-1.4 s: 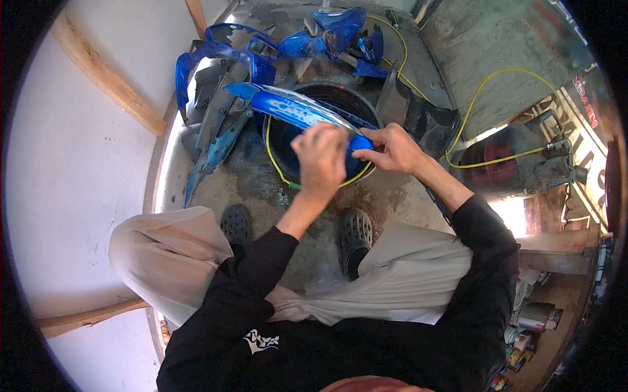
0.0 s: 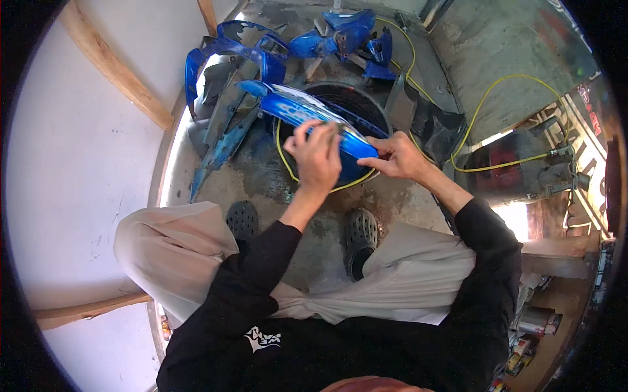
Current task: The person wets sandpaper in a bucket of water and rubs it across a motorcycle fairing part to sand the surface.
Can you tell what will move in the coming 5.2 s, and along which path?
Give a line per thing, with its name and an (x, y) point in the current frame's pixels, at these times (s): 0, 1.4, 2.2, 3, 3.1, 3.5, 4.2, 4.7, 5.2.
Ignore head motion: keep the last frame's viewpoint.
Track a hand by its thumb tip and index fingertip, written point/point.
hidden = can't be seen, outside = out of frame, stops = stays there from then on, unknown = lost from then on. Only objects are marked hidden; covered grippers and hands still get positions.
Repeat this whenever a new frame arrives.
small dark piece of sandpaper: (335, 128) (308, 123) (302, 117) (331, 121) (303, 115) (321, 120) (353, 131) (332, 122) (317, 118)
left hand: (341, 138)/(341, 126) (325, 134)/(323, 125) (315, 126)/(313, 117) (334, 131)/(332, 122) (318, 123)/(316, 116) (326, 126)/(325, 117) (353, 140)/(354, 130) (334, 131)/(333, 123) (327, 128)/(326, 121)
right hand: (363, 161)/(363, 144) (364, 157)/(363, 133) (370, 146)/(371, 127) (369, 149)/(370, 127) (367, 150)/(369, 129) (367, 150)/(369, 132) (368, 155)/(373, 138) stops

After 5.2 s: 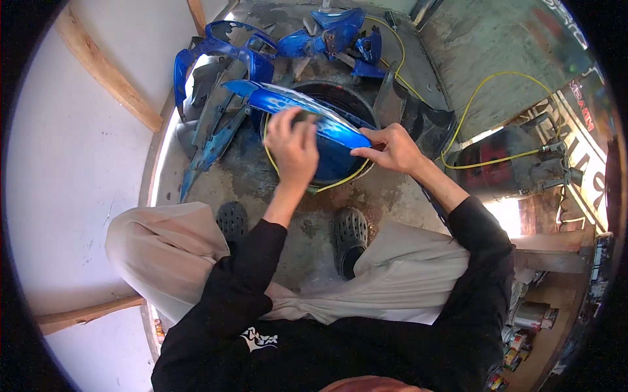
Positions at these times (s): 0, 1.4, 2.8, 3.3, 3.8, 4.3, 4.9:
small dark piece of sandpaper: (305, 118) (309, 117) (293, 111) (268, 98) (279, 97) (321, 108) (311, 107)
left hand: (316, 127)/(314, 120) (315, 125)/(313, 116) (302, 122)/(302, 109) (276, 109)/(275, 95) (278, 105)/(278, 91) (314, 120)/(317, 103) (306, 119)/(308, 104)
right hand: (355, 154)/(358, 134) (355, 153)/(359, 134) (354, 154)/(357, 139) (355, 148)/(357, 131) (359, 143)/(360, 126) (365, 142)/(365, 123) (362, 148)/(364, 133)

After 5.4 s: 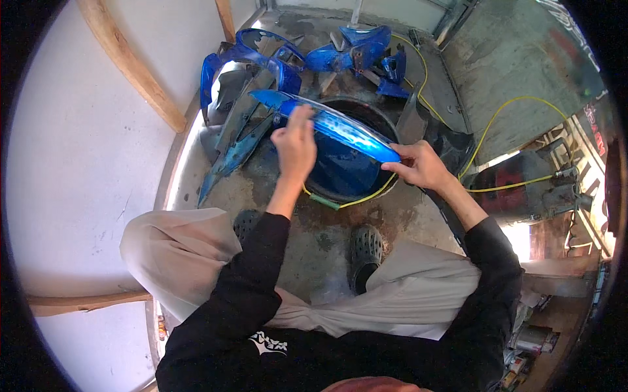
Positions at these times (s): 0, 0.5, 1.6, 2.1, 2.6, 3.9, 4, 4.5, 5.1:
small dark piece of sandpaper: (311, 114) (318, 114) (355, 137) (366, 138) (365, 137) (346, 124) (326, 120) (383, 150) (374, 144)
left hand: (309, 120)/(309, 106) (316, 124)/(318, 109) (353, 149)/(355, 131) (357, 148)/(361, 131) (359, 147)/(361, 130) (342, 135)/(344, 120) (333, 130)/(332, 114) (375, 164)/(382, 146) (362, 150)/(364, 132)

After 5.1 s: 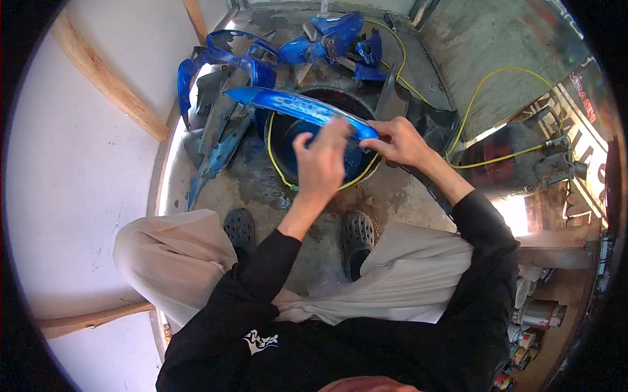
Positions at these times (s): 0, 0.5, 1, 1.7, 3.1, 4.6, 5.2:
long blue fairing panel with flame decal: (304, 108) (302, 109) (304, 106) (284, 106) stops
small dark piece of sandpaper: (345, 127) (349, 130) (280, 99) (317, 112) (290, 98) (260, 105) (268, 105)
left hand: (334, 135)/(333, 117) (340, 137)/(341, 121) (277, 106)/(276, 93) (301, 116)/(302, 105) (274, 98)/(275, 91) (269, 110)/(263, 99) (272, 111)/(268, 101)
right hand: (361, 144)/(363, 127) (362, 145)/(361, 125) (355, 134)/(355, 99) (323, 132)/(333, 102) (322, 126)/(323, 100) (321, 130)/(325, 109) (321, 131)/(324, 108)

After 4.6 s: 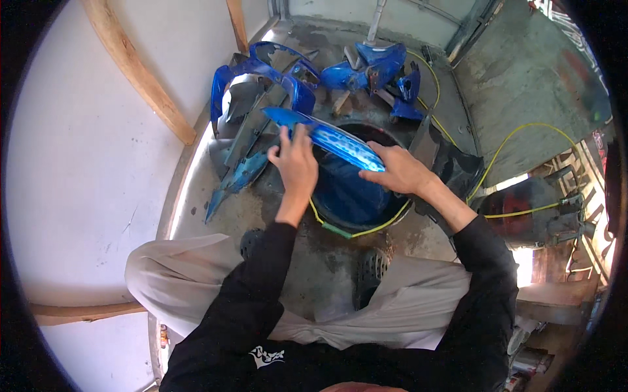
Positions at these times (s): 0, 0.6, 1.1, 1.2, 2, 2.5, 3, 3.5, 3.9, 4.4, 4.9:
long blue fairing panel with flame decal: (329, 138) (333, 138) (328, 138) (335, 140) (325, 139) (330, 141) (336, 147) (345, 148) (350, 146) stops
small dark piece of sandpaper: (305, 131) (313, 133) (303, 125) (325, 133) (298, 121) (311, 131) (312, 128) (398, 173) (390, 170) (382, 164) (355, 142)
left hand: (314, 139)/(308, 126) (316, 141)/(313, 129) (314, 134)/(310, 122) (327, 143)/(325, 129) (304, 132)/(302, 119) (318, 141)/(317, 127) (308, 137)/(306, 124) (382, 184)/(389, 166) (381, 185)/(385, 167) (375, 178)/(379, 160) (352, 153)/(358, 139)
right hand: (365, 172)/(370, 149) (365, 173)/(369, 148) (364, 175)/(371, 146) (367, 174)/(375, 147) (360, 176)/(367, 146) (363, 175)/(370, 145) (370, 189)/(373, 144) (392, 199)/(394, 161) (394, 193)/(396, 154) stops

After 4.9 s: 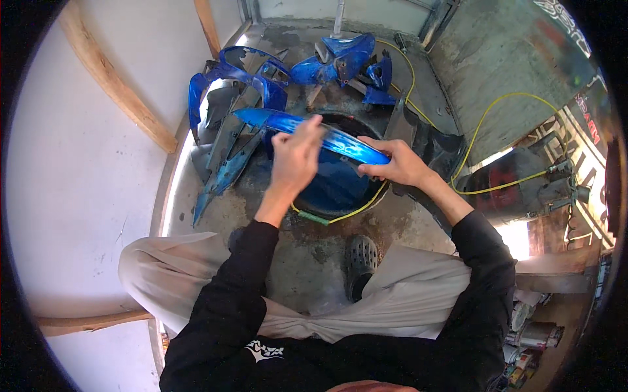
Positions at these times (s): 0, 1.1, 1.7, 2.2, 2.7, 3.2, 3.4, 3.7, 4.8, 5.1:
small dark piece of sandpaper: (321, 130) hidden (343, 140) (301, 134) (325, 137) (337, 145) (318, 132) (352, 150) (373, 162) (284, 125)
left hand: (319, 141)/(324, 127) (303, 48)/(304, 47) (332, 149)/(338, 134) (307, 143)/(307, 130) (324, 148)/(325, 136) (334, 157)/(336, 142) (315, 142)/(319, 130) (342, 161)/(343, 147) (358, 167)/(363, 153) (294, 129)/(294, 121)
right hand: (363, 170)/(360, 138) (365, 164)/(360, 135) (365, 157)/(360, 134) (359, 177)/(352, 140) (361, 176)/(354, 139) (365, 182)/(358, 140) (364, 182)/(358, 142) (365, 182)/(357, 142) (372, 178)/(362, 139) (365, 183)/(354, 145)

